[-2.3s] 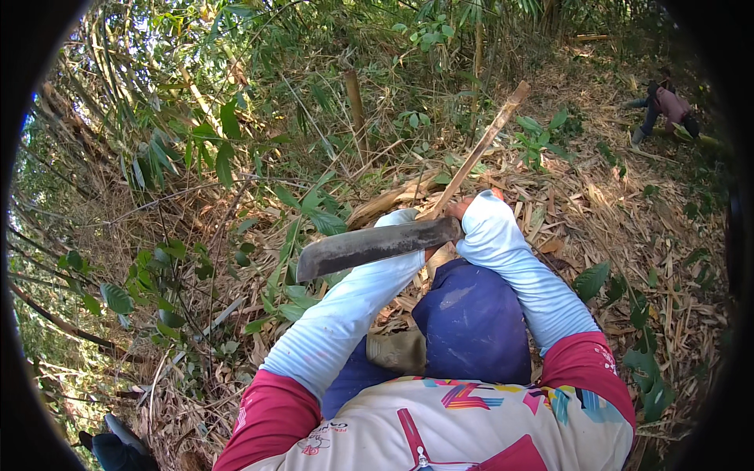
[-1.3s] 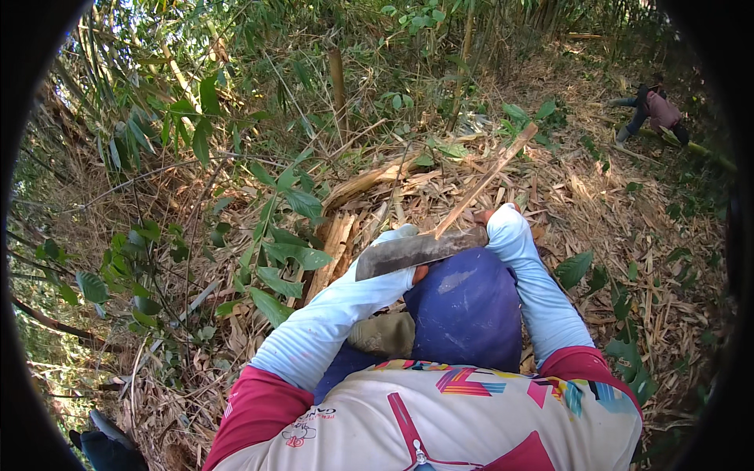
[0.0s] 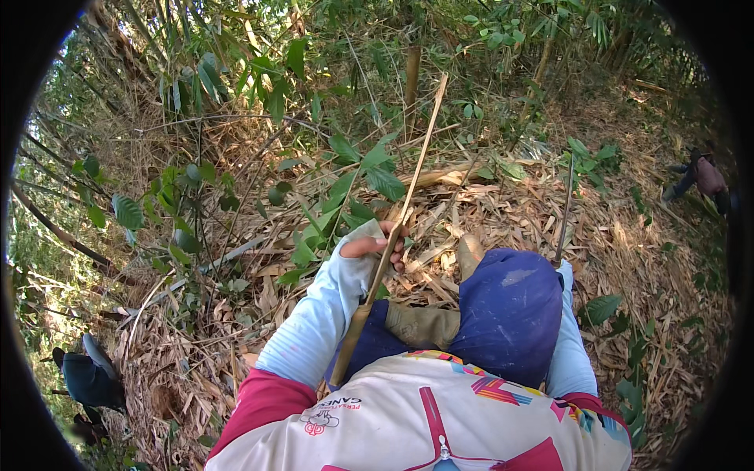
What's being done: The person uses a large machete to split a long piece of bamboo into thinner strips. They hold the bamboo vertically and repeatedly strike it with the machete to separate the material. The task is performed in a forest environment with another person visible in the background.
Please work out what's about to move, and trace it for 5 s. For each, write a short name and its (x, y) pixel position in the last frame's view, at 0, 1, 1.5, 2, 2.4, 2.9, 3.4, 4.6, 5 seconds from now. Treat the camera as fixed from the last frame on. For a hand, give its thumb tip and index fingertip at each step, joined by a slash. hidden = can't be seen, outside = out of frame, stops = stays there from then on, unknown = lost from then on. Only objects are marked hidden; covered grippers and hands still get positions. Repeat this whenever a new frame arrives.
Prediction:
machete: (565, 215) (479, 234) (482, 252) (495, 253) (492, 253) (491, 247) (484, 259) (506, 254) (478, 254)
pointed bamboo strip: (401, 221) (498, 193) (519, 222) (525, 224) (526, 221) (525, 213) (520, 225) (526, 215) (508, 213)
left hand: (382, 240)/(402, 234) (477, 217)/(484, 218) (494, 241)/(494, 238) (499, 252)/(498, 253) (496, 254)/(497, 249) (498, 256)/(494, 245) (500, 247)/(490, 241) (498, 248)/(502, 246) (495, 245)/(484, 245)
right hand: (538, 264)/(545, 262) (510, 251)/(515, 232) (528, 255)/(524, 240) (528, 268)/(532, 246) (526, 265)/(531, 250) (534, 255)/(532, 245) (528, 247)/(523, 236) (529, 268)/(540, 254) (514, 254)/(513, 238)

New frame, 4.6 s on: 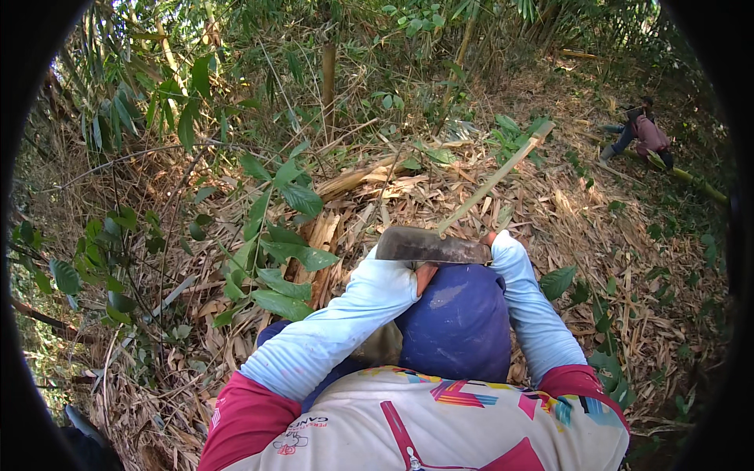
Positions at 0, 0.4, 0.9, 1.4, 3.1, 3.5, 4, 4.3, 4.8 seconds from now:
machete: (443, 250) (412, 257) (418, 246) (429, 250) outside outside (339, 70) (343, 78) (294, 123)
pointed bamboo strip: (457, 214) (437, 214) (461, 210) (458, 218) (278, 193) (311, 208) (256, 295) (240, 292) (214, 310)
left hand: (430, 256)/(435, 253) (427, 251)/(415, 251) (431, 255)/(427, 252) (430, 265)/(432, 255) (297, 186)/(304, 198) (319, 216)/(327, 232) (245, 241)/(271, 235) (188, 256)/(221, 238) (151, 286)/(169, 262)
right hand: (471, 261)/(480, 243) (451, 251)/(447, 235) (453, 248)/(455, 228) (468, 257)/(475, 241) (295, 71)/(322, 63) (322, 38)/(344, 41) (363, 115)/(381, 112) (356, 136)/(367, 129) (343, 168)/(346, 153)

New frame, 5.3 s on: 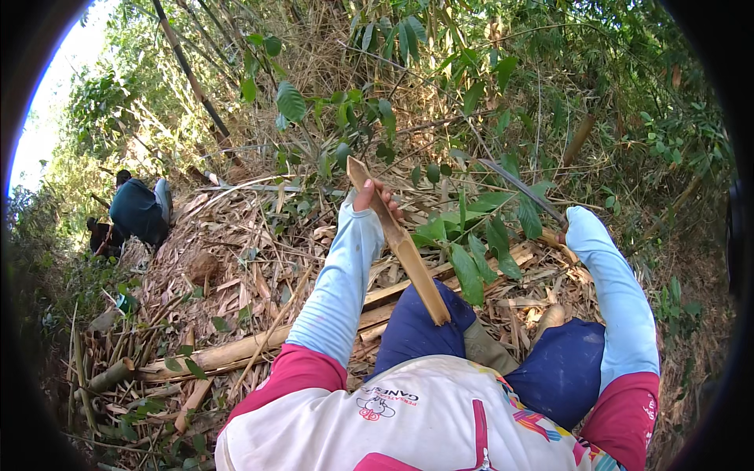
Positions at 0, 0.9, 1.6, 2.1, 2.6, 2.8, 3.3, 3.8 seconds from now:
machete: (533, 195) (492, 162) (452, 292) (450, 287) (453, 237) (462, 239) (478, 229) (477, 235)
pointed bamboo strip: (398, 238) (445, 259) (451, 251) (448, 247) (479, 212) (492, 210) (512, 206) (514, 210)
left hand: (370, 180)/(379, 183) (461, 209)/(470, 202) (460, 259)/(461, 251) (448, 263)/(452, 241) (474, 267)/(479, 238) (493, 276)/(493, 239) (506, 292)/(500, 234) (502, 309)/(493, 245)
right hand: (562, 241)/(572, 228) (540, 224)/(550, 207) (521, 287)/(516, 266) (518, 287)/(512, 264) (528, 266)/(529, 237) (531, 254)/(538, 230) (557, 238)/(560, 219) (560, 250)/(565, 228)

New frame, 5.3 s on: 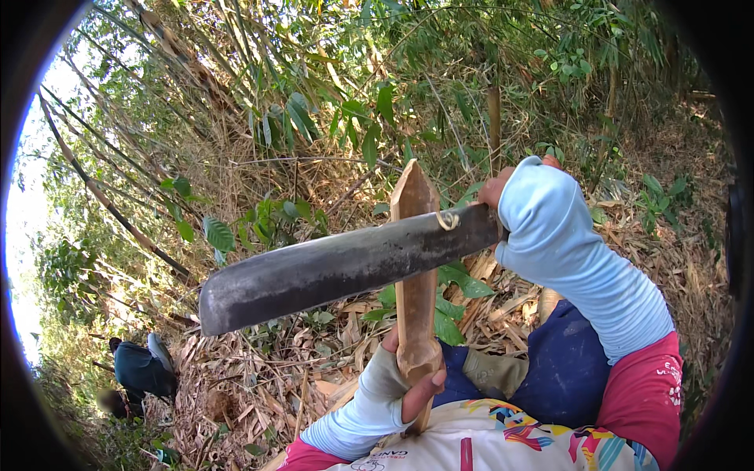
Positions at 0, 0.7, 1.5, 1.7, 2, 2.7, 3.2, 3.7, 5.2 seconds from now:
machete: (395, 252) (396, 324) (375, 288) (380, 320) (379, 317) (391, 253) (408, 160) (398, 313) (401, 248)
pointed bamboo strip: (416, 304) (412, 285) (395, 312) (393, 284) (393, 280) (420, 295) (428, 295) (413, 277) (424, 296)
left hand: (444, 377)/(420, 326) (441, 373)/(422, 327) (424, 368)/(397, 322) (426, 369)/(396, 325) (429, 371)/(402, 326) (446, 368)/(422, 327) (450, 371)/(427, 328) (438, 365)/(420, 310) (451, 373)/(421, 307)
right hand: (491, 233)/(489, 216) (475, 272)/(475, 262) (461, 252)/(462, 241) (464, 276)/(460, 257) (468, 272)/(459, 251) (487, 236)/(482, 214) (506, 206)/(504, 167) (487, 276)/(488, 261) (499, 236)/(494, 218)

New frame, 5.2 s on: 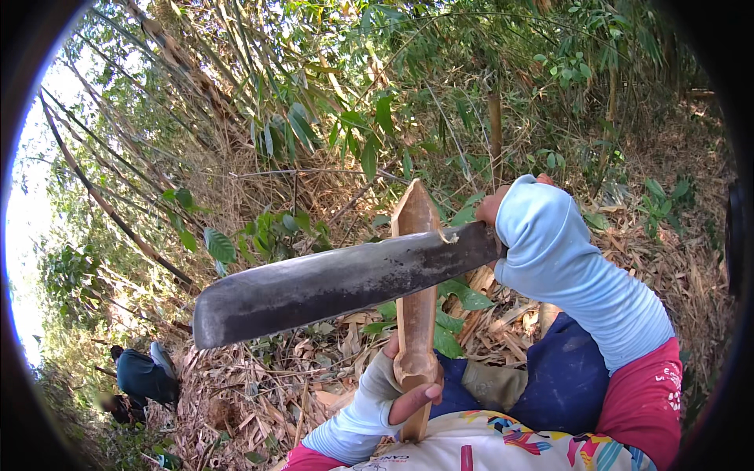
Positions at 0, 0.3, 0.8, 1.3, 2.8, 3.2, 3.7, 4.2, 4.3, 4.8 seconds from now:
machete: (391, 267) (396, 281) (389, 264) (405, 150) (396, 214) (395, 357) (395, 309) (472, 109) (461, 109) (378, 221)
pointed bamboo strip: (416, 314) (412, 317) (407, 313) (419, 312) (426, 308) (400, 311) (416, 335) (429, 307) (413, 306) (379, 319)
left hand: (441, 390)/(413, 324) (440, 383)/(411, 325) (437, 383)/(412, 331) (439, 391)/(416, 330) (425, 390)/(421, 304) (403, 391)/(384, 293) (419, 397)/(414, 327) (431, 381)/(426, 310) (419, 377)/(426, 314) (401, 380)/(416, 326)
right hand: (491, 254)/(485, 236) (490, 261)/(487, 235) (477, 254)/(476, 239) (494, 216)/(497, 191) (497, 242)/(499, 217) (467, 302)/(477, 296) (486, 267)/(486, 251) (496, 206)/(516, 187) (495, 220)/(512, 196) (470, 260)/(473, 240)

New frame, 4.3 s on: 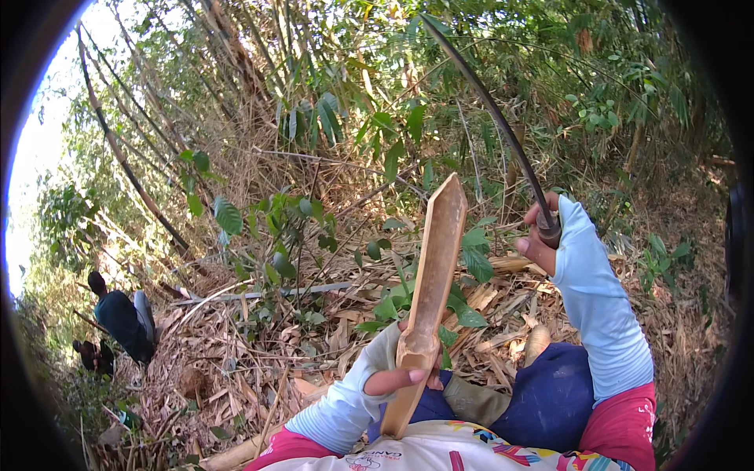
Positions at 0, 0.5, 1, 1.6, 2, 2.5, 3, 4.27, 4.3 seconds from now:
machete: (510, 135) (412, 220) (372, 347) (378, 313) (387, 311) (403, 234) (392, 348) (412, 295) (412, 273)
pointed bamboo strip: (429, 306) (396, 312) (400, 314) (415, 334) (419, 332) (436, 321) (425, 309) (437, 324) (438, 324)
left hand: (425, 374)/(437, 317) (409, 373)/(428, 325) (423, 382)/(421, 347) (430, 391)/(431, 343) (433, 392)/(437, 341) (438, 397)/(446, 348) (435, 385)/(437, 355) (445, 392)/(441, 339) (445, 393)/(441, 340)
right hand: (519, 241)/(538, 223) (490, 273)/(497, 255) (464, 328)/(450, 309) (470, 288)/(465, 272) (474, 280)/(475, 264) (500, 261)/(497, 235) (471, 320)/(471, 307) (500, 283)/(505, 259) (503, 281)/(507, 257)

